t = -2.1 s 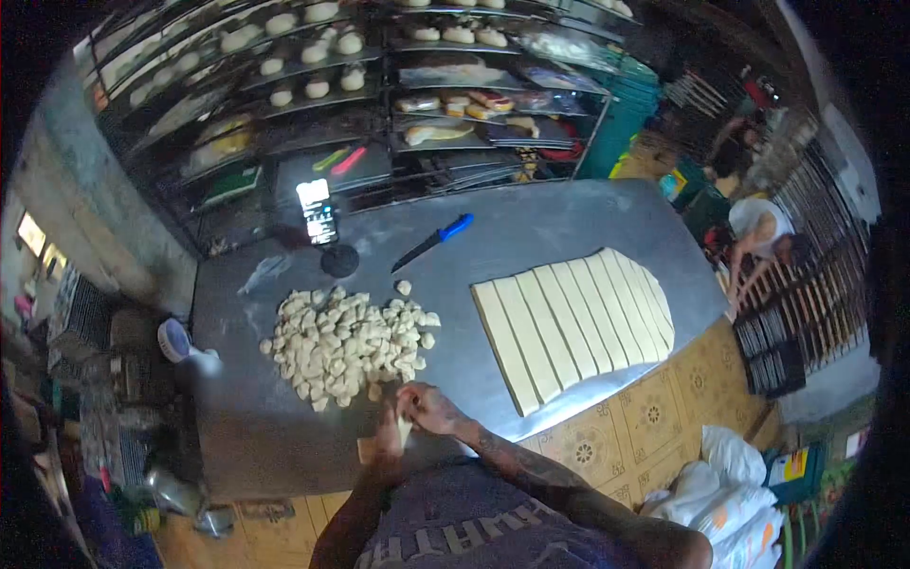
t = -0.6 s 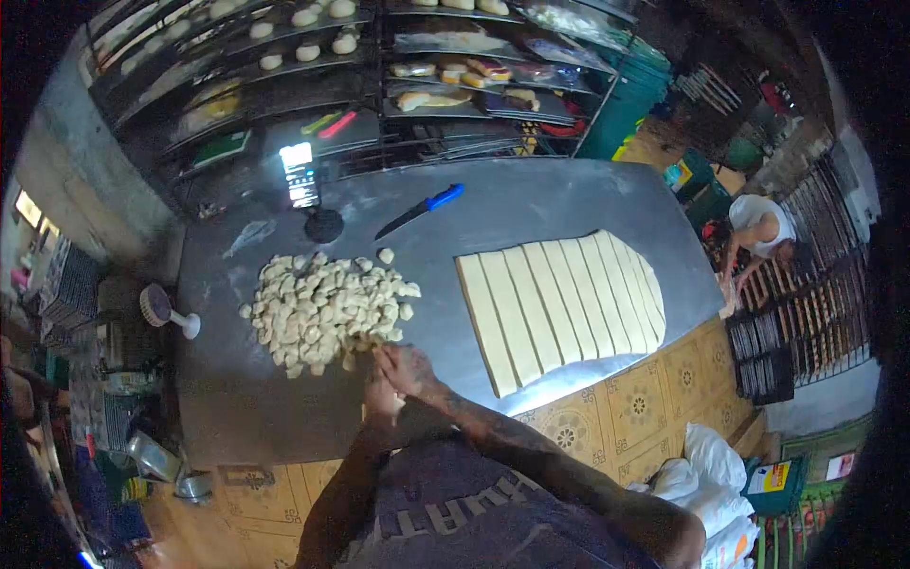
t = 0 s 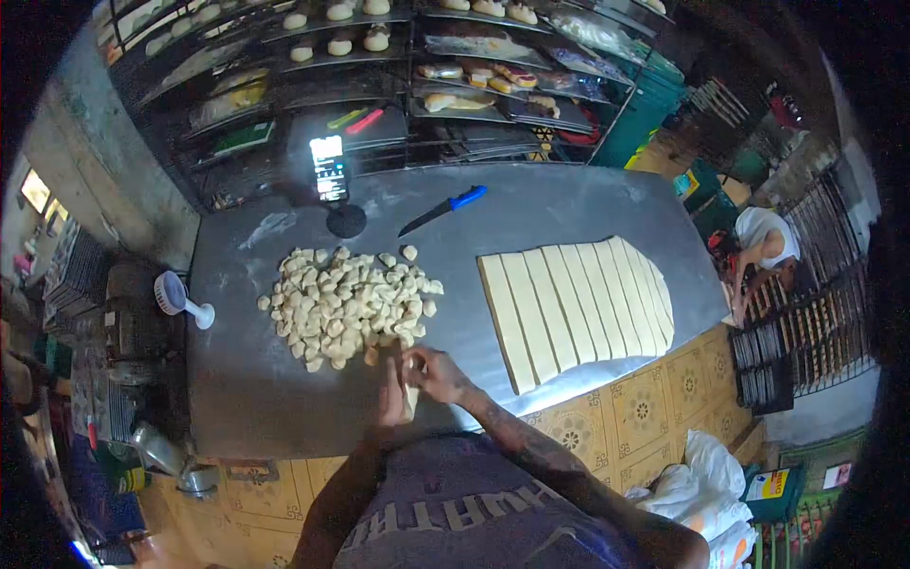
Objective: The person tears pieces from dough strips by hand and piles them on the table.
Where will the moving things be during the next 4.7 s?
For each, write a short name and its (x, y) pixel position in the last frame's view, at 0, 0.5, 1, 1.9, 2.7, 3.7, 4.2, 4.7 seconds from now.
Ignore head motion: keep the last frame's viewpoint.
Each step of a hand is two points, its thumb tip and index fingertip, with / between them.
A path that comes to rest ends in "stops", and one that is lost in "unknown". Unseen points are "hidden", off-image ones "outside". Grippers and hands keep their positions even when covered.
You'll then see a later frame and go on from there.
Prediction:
dough strip: (409, 398) (417, 401) (407, 400) (400, 397) (424, 395) (430, 400) (388, 401) (417, 410)
left hand: (398, 370)/(395, 361) (415, 386)/(399, 366) (392, 357)/(392, 355) (405, 372)/(406, 374) (418, 363)/(415, 358) (424, 377)/(405, 361) (370, 354)/(382, 350) (406, 377)/(416, 372)
right hand: (403, 369)/(405, 359) (406, 349)/(409, 345) (398, 381)/(398, 366) (399, 345)/(401, 328) (406, 353)/(410, 356) (412, 365)/(419, 372) (379, 391)/(375, 370) (409, 383)/(419, 383)

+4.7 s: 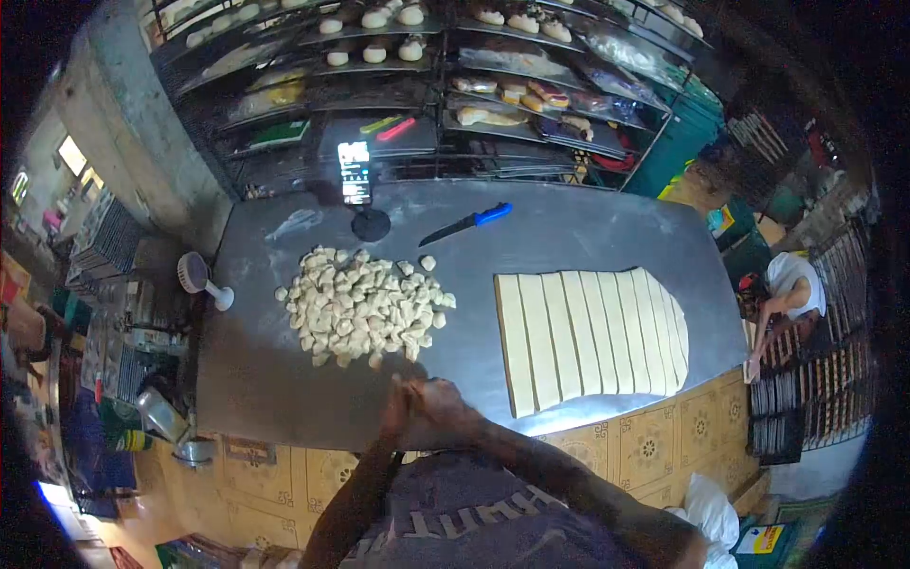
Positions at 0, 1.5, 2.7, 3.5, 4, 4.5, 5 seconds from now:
dough strip: (409, 418) (408, 401) (398, 401) (304, 461) (322, 469) (318, 456) (311, 424)
left hand: (405, 384)/(416, 381) (402, 375)/(391, 359) (396, 372)/(393, 366) (300, 464)/(304, 471) (328, 466)/(320, 467) (307, 442)/(318, 455) (291, 409)/(300, 408)
right hand: (404, 391)/(415, 392) (391, 362)/(395, 353) (377, 364)/(382, 365) (367, 205)/(387, 178) (352, 187)/(360, 179) (359, 184)/(366, 180) (345, 283)/(343, 279)

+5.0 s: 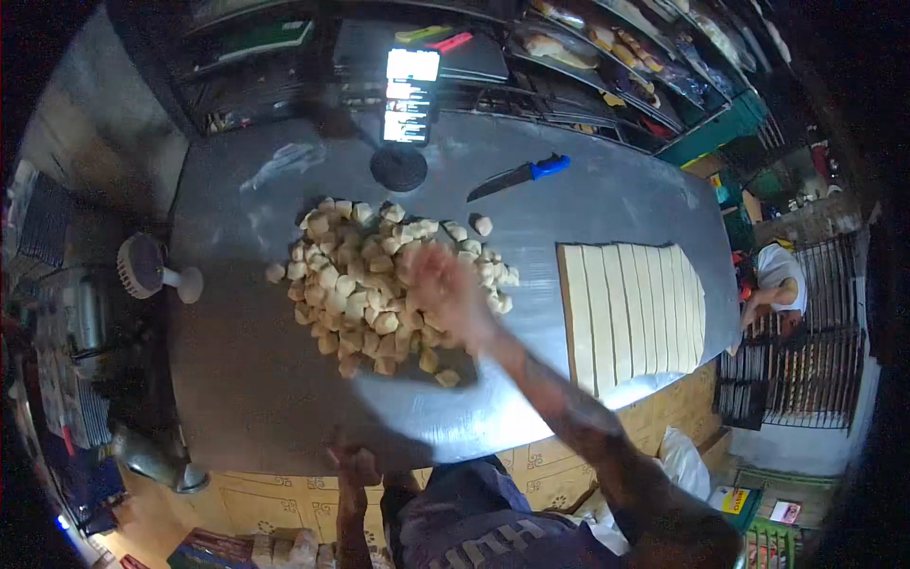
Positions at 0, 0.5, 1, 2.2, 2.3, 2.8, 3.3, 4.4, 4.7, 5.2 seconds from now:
dough strip: (361, 461) (415, 471) (520, 443) (514, 434) (500, 428) (475, 404) hidden hidden hidden hidden
dough strip: (577, 316) (577, 316) (577, 316) (577, 316) (577, 316) (577, 316) (577, 316) (577, 316) (573, 328) (573, 403)
left hand: (334, 452)/(336, 436) (398, 438)/(412, 446) (503, 404)/(520, 407) (502, 421)/(490, 415) (489, 421)/(478, 408) (485, 408)/(472, 398) (408, 548)/(410, 537) (504, 387)/(513, 370) (586, 265)/(580, 241) (609, 430)/(602, 412)
right hand: (418, 281)/(411, 273) (426, 472)/(421, 457) (531, 427)/(530, 413) (528, 427)/(525, 418) (521, 423)/(524, 418) (480, 384)/(487, 371) (483, 557)/(465, 540) (558, 456)/(554, 447) (619, 422)/(616, 411) (622, 377)/(628, 361)

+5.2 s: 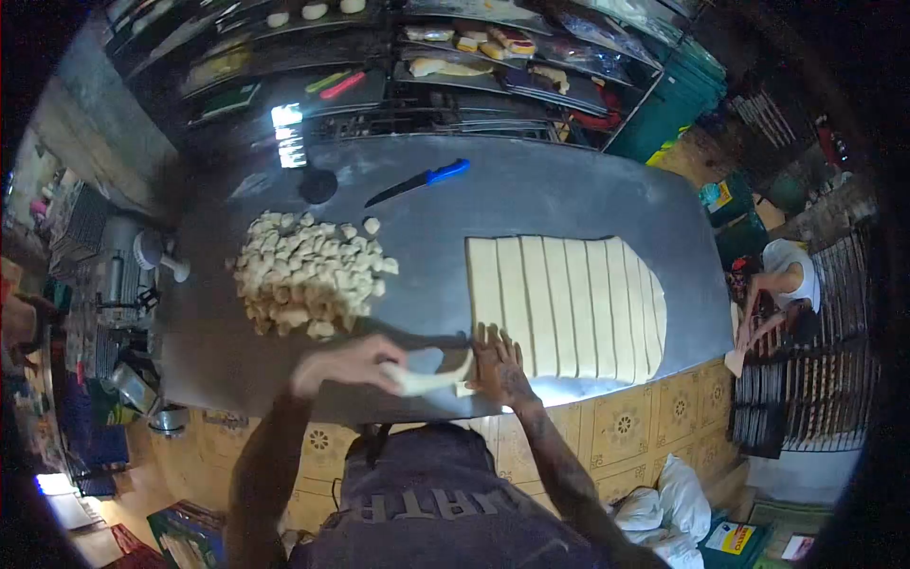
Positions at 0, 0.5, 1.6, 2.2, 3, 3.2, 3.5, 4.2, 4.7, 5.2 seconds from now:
dough strip: (427, 381) (339, 389) (318, 395) (319, 394) (303, 395) (303, 394) (314, 394) (326, 400) (312, 404) (296, 394)
left hand: (396, 391)/(402, 375) (295, 389)/(297, 372) (366, 367)/(368, 358) (371, 370)/(364, 353) (328, 350)/(334, 337) (320, 328)/(341, 333) (369, 355)/(360, 340) (325, 349)/(338, 355) (313, 369)/(315, 377) (301, 348)/(309, 329)
right hand: (484, 363)/(484, 344) (378, 392)/(372, 376) (353, 369)/(359, 361) (361, 372)/(370, 358) (357, 317)/(366, 301) (317, 359)/(322, 341) (342, 344)/(355, 341) (333, 228)/(343, 205) (291, 149)/(310, 137) (319, 355)/(310, 332)

